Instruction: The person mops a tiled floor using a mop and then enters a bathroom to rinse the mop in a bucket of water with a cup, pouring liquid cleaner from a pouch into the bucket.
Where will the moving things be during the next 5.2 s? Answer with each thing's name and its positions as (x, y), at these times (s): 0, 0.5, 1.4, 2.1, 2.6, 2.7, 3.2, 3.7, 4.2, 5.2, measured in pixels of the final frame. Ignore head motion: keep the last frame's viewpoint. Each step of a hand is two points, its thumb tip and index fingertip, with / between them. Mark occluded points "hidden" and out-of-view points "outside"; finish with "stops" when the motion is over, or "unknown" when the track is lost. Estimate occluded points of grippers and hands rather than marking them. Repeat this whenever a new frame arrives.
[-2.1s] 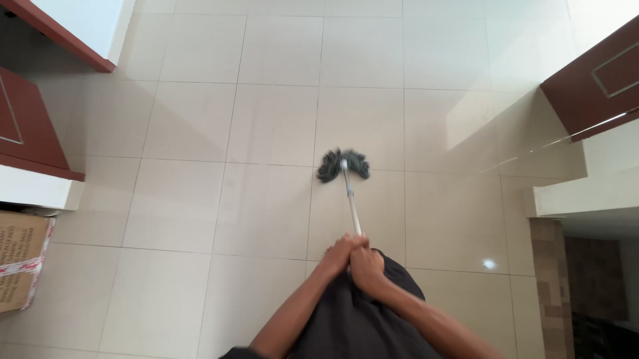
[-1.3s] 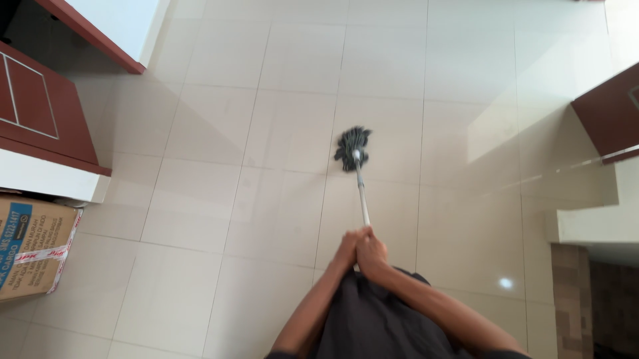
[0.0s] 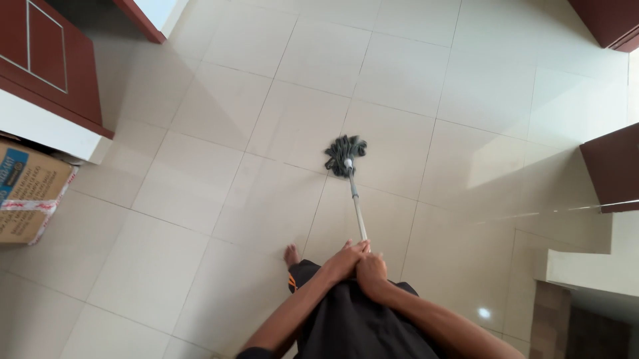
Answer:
gray string mop with metal handle: (353, 190) (336, 172) (326, 195) (374, 173) (439, 144) (432, 164) (488, 122) (450, 120) (415, 125) (397, 123)
left hand: (363, 258)/(369, 248) (339, 234)/(345, 229) (299, 248)/(308, 245) (355, 218)/(360, 214) (409, 186)/(417, 181) (411, 192)/(416, 189) (394, 176)/(397, 179) (398, 180)/(401, 183) (392, 180)/(399, 175) (377, 180)/(384, 171)
right hand: (362, 266)/(363, 265) (337, 248)/(338, 245) (294, 258)/(298, 256) (341, 228)/(348, 220) (397, 210)/(417, 200) (386, 220)/(405, 212) (449, 176)/(469, 167) (429, 176)/(433, 174) (411, 178)/(417, 172) (385, 190)/(398, 175)

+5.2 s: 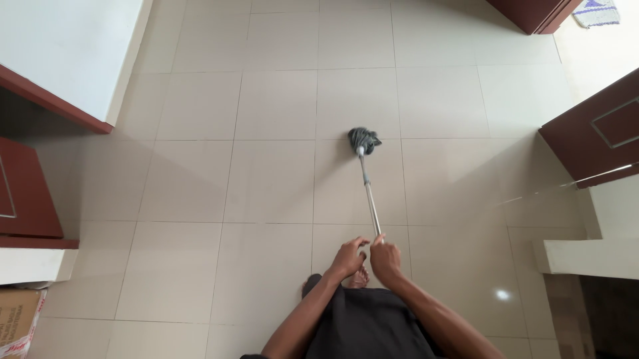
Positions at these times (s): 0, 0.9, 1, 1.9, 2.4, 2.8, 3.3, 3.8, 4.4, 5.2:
gray string mop with metal handle: (365, 178) (337, 180) (332, 182) (311, 179) (297, 165) (292, 186) (282, 179) (256, 151) (226, 145) (231, 168)
left hand: (362, 249)/(367, 237) (313, 249)/(318, 249) (313, 247)/(317, 248) (292, 263)/(299, 251) (301, 231)/(312, 218) (303, 237)/(308, 235) (293, 230)/(298, 222) (255, 205)/(259, 200) (210, 200)/(215, 196) (211, 221)/(210, 223)
right hand: (374, 251)/(382, 232) (363, 254)/(366, 259) (355, 236)/(360, 239) (318, 243)/(328, 234) (308, 237)/(311, 236) (302, 252)/(303, 249) (295, 246)/(298, 239) (262, 223)/(264, 220) (227, 217)/(231, 215) (220, 227)/(224, 228)

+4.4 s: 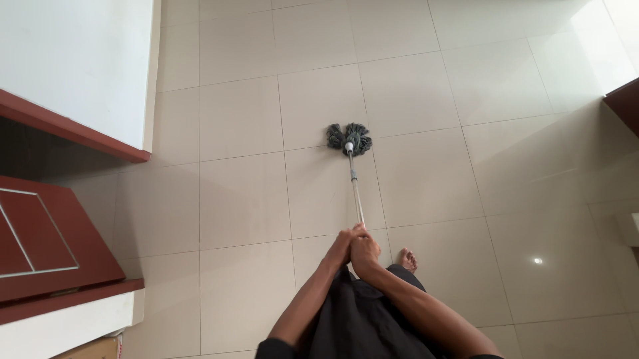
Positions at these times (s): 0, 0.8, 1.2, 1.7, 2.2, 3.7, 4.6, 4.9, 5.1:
gray string mop with metal handle: (353, 175) (358, 198) (365, 192) (354, 243) (327, 234) (319, 189) (308, 204) (305, 191) (303, 184)
left hand: (366, 242)/(370, 237) (358, 262)/(354, 263) (358, 246)/(364, 265) (346, 309)/(351, 311) (309, 291)/(316, 290) (296, 247)/(299, 253) (289, 260)/(294, 265) (286, 243)/(288, 250) (287, 238)/(292, 251)
right hand: (359, 251)/(361, 248) (356, 263)/(358, 263) (352, 268)/(356, 260) (338, 312)/(339, 309) (308, 292)/(310, 291) (290, 256)/(292, 255) (286, 274)/(290, 272) (281, 242)/(279, 250) (282, 259)/(285, 260)

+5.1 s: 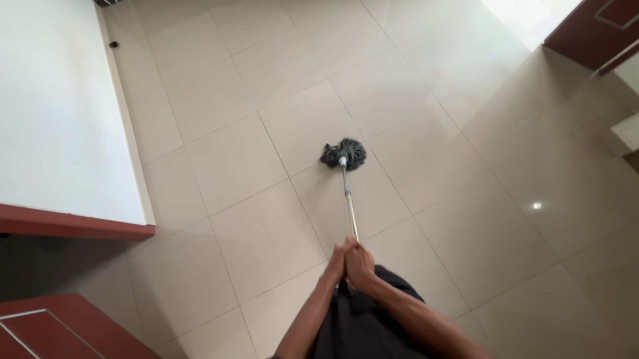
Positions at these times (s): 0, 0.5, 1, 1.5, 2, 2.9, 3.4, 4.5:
gray string mop with metal handle: (346, 187) (336, 194) (329, 219) (325, 246) (302, 246) (240, 259) (241, 268) (206, 267)
left hand: (355, 241)/(364, 252) (357, 251)/(361, 253) (363, 266)/(365, 266) (358, 289)/(359, 285) (340, 296)/(340, 294) (265, 312)/(268, 302) (260, 338)/(266, 334) (251, 307)/(254, 306)
right hand: (351, 267)/(353, 267) (354, 273)/(357, 269) (356, 271)/(357, 278) (360, 304)/(356, 290) (348, 311)/(349, 302) (278, 310)/(280, 300) (316, 338)/(319, 338) (259, 324)/(254, 308)

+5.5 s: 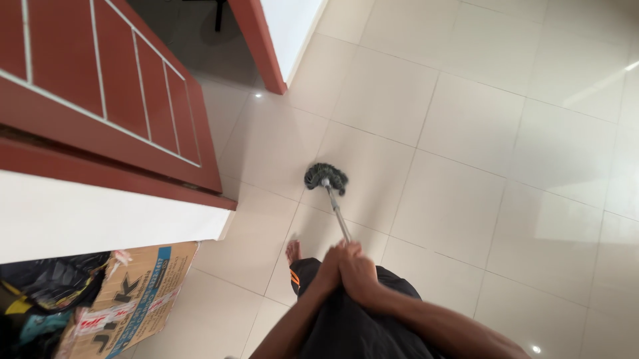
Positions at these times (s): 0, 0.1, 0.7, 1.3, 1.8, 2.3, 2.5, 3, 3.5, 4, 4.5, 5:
gray string mop with metal handle: (334, 204) (323, 179) (285, 193) (284, 197) (271, 207) (256, 234) (236, 283) (217, 279) (192, 281) (158, 314) (159, 334) (157, 346)
left hand: (358, 253)/(355, 252) (343, 229)/(341, 226) (287, 244)/(288, 236) (277, 252)/(282, 247) (279, 270)/(278, 268) (259, 295)/(265, 282) (237, 343)/(245, 330) (219, 345)/(226, 327) (179, 353)/(187, 334) outside outside outside
right hand: (346, 265)/(346, 257) (331, 238)/(334, 230) (284, 250)/(288, 247) (309, 268)/(315, 270) (277, 285)/(284, 277) (249, 308)/(258, 296) (223, 358)/(233, 344) outside/(211, 345) outside/(182, 347) outside outside outside

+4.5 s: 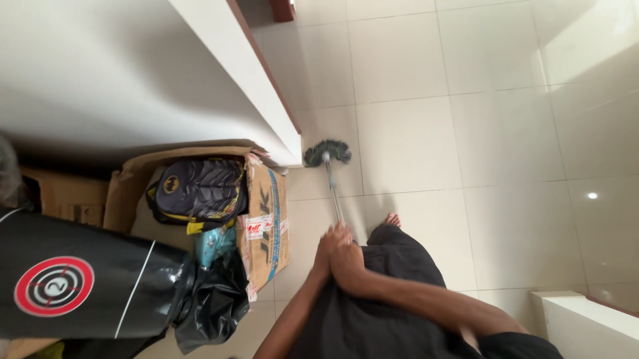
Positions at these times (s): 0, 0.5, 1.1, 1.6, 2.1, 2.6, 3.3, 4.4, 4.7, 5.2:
gray string mop with metal handle: (332, 182) (335, 192) (346, 184) (356, 173) (376, 159) (400, 173) (419, 161) (449, 173) (464, 179) (452, 153)
left hand: (347, 237)/(348, 228) (346, 248)/(349, 239) (356, 242)/(359, 233) (369, 235)/(368, 220) (395, 222)/(394, 207) (423, 231)/(421, 220) (447, 222)/(443, 211) (468, 228)/(466, 218) (487, 227)/(475, 219) (469, 207)/(462, 207)
right hand: (339, 255)/(341, 243) (336, 269)/(341, 259) (348, 264)/(353, 254) (364, 261)/(365, 249) (391, 242)/(391, 233) (411, 250)/(411, 241) (441, 237)/(438, 223) (456, 234)/(457, 219) (469, 250)/(483, 254) (451, 227)/(467, 234)

